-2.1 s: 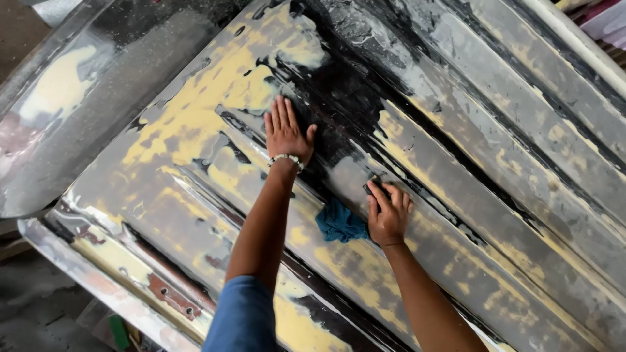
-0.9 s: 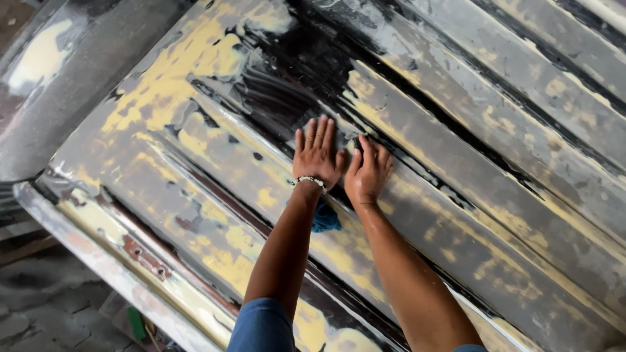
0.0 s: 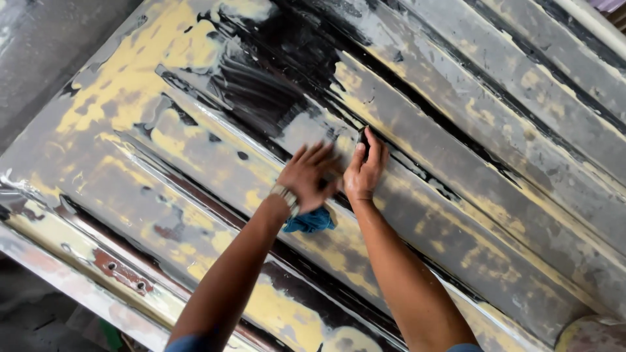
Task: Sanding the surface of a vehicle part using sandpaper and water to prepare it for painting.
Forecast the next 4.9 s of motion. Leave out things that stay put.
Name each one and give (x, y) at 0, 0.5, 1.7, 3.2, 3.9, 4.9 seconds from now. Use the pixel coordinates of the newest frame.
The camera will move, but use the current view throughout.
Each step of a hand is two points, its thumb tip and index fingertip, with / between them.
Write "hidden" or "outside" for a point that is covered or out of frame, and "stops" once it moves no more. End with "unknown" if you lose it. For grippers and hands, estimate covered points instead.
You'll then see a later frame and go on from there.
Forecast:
blue rag: (311, 221) (366, 163) (362, 192) (334, 218) stops
black sandpaper block: (364, 144) (353, 138) (387, 143) (325, 102) (305, 93) (322, 103)
left hand: (340, 184)/(340, 158) (364, 168)/(371, 148) (361, 198)/(366, 176) (318, 165)/(300, 134) stops
right hand: (361, 143)/(368, 129) (362, 145)/(357, 135) (385, 145)/(391, 136) (317, 107)/(318, 91) (300, 95)/(303, 83) (315, 107)/(316, 93)

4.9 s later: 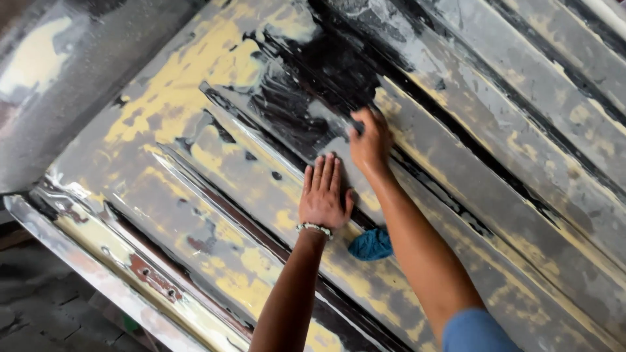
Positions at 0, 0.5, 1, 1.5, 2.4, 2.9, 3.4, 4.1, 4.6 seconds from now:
black sandpaper block: (358, 126) (354, 128) (393, 167) (377, 145) (395, 170) (385, 160) (371, 163) (367, 187) (359, 205)
left hand: (349, 191)/(334, 158) (345, 192)/(331, 160) (341, 193)/(326, 159) (341, 192)/(325, 158) (335, 190)/(319, 156) (335, 191)/(319, 157) (333, 190)/(316, 157) (339, 209)/(304, 174) (331, 213)/(305, 176)
right hand: (351, 129)/(353, 116) (350, 132)/(355, 118) (382, 167)/(389, 155) (368, 146)/(376, 134) (385, 171)/(393, 157) (378, 161)/(385, 146) (365, 165)/(374, 149) (360, 186)/(366, 172) (348, 199)/(353, 187)

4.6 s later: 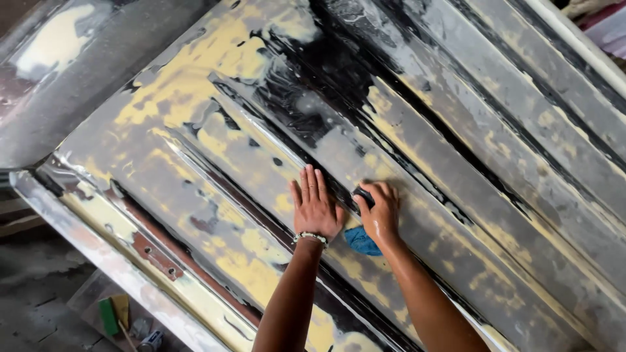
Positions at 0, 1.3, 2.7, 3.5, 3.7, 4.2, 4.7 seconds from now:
black sandpaper block: (364, 197) (328, 156) (335, 156) (343, 160) (346, 130) (332, 151) (323, 125)
right hand: (354, 191)/(359, 180) (325, 158)/(329, 147) (325, 153)/(329, 143) (341, 157)/(347, 146) (336, 138)/(342, 127) (330, 146)/(335, 134) (318, 137)/(323, 127)

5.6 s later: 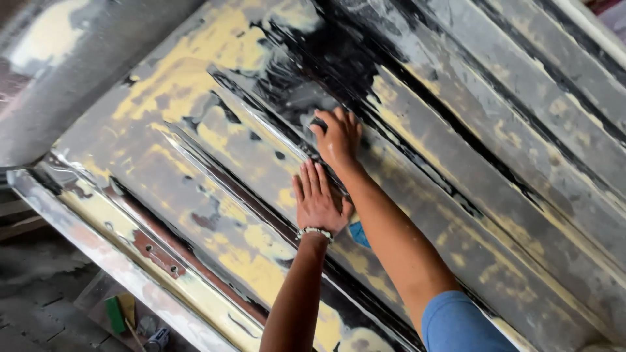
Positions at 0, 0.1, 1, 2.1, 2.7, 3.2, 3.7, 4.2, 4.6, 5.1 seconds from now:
black sandpaper block: (320, 125) (316, 142) (384, 193) (390, 208) (402, 218) (362, 196) (375, 208) (358, 191) (351, 181) (420, 173)
left hand: (346, 197)/(315, 164) (347, 192)/(312, 160) (346, 194)/(313, 160) (350, 189)/(319, 165) (355, 189)/(322, 163) (346, 186)/(321, 162) (344, 186)/(320, 161) (337, 188)/(325, 165) (344, 187)/(327, 163) (362, 195)/(346, 162)
right hand: (314, 132)/(318, 120) (314, 144)/(317, 131) (374, 193)/(378, 177) (381, 208)/(385, 194) (392, 220)/(396, 207) (359, 202)/(363, 185) (379, 221)/(379, 201) (357, 199)/(358, 178) (349, 190)/(349, 170) (414, 175)/(421, 161)

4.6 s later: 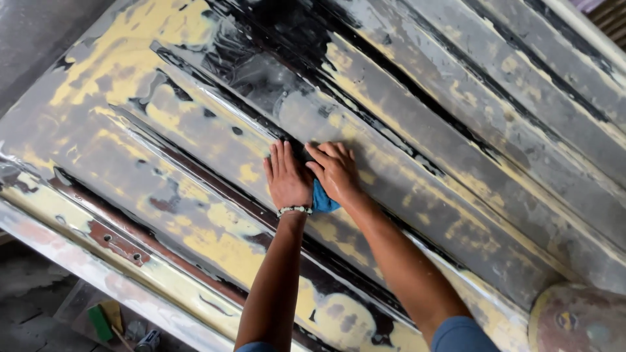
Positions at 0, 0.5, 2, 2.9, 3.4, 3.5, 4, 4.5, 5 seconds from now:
black sandpaper block: (310, 155) (379, 144) (346, 118) (376, 143) (391, 163) (381, 150) (388, 151) (403, 168) (410, 175)
left hand: (305, 164)/(286, 141) (322, 169)/(305, 138) (346, 157)/(332, 134) (343, 163)/(336, 131) (342, 165)/(331, 131) (342, 166)/(332, 133) (355, 167)/(337, 134) (354, 170)/(341, 137) (355, 172)/(345, 138)
right hand: (309, 165)/(307, 145) (374, 147)/(380, 131) (348, 122)/(352, 108) (367, 146)/(372, 130) (382, 163)/(388, 150) (374, 153)/(381, 141) (383, 157)/(390, 143) (397, 172)/(403, 159) (402, 180)/(407, 167)

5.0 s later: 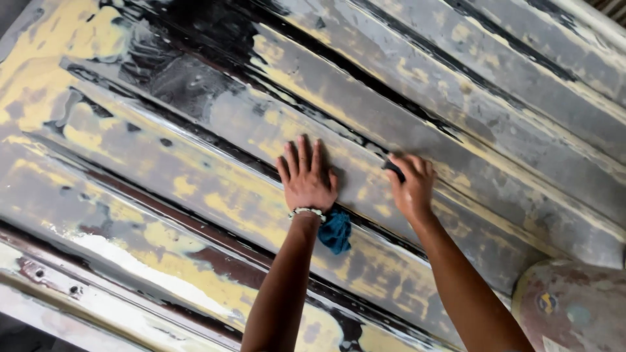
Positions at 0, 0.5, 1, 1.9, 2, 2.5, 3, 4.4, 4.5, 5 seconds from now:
blue rag: (335, 231) (335, 231) (335, 231) (335, 231) (335, 231) (335, 231) (335, 231) (424, 273) (447, 264) (545, 214)
black sandpaper block: (393, 167) (385, 167) (368, 155) (281, 94) (261, 85) (269, 88) (295, 109) (436, 215) (438, 213) (483, 201)
left hand: (331, 172)/(315, 138) (336, 174)/(320, 139) (336, 176)/(309, 141) (332, 167)/(299, 142) (331, 168)/(304, 143) (324, 170)/(296, 143) (327, 170)/(298, 145) (387, 258)/(391, 231) (398, 252)/(410, 232) (474, 219)/(466, 189)
right hand: (386, 173)/(389, 158) (375, 167)/(376, 153) (360, 155)/(360, 141) (276, 100)/(275, 84) (258, 91)/(256, 76) (264, 94)/(263, 80) (290, 112)/(288, 98) (438, 216)/(449, 206) (435, 214)/(443, 203) (478, 200)/(483, 193)

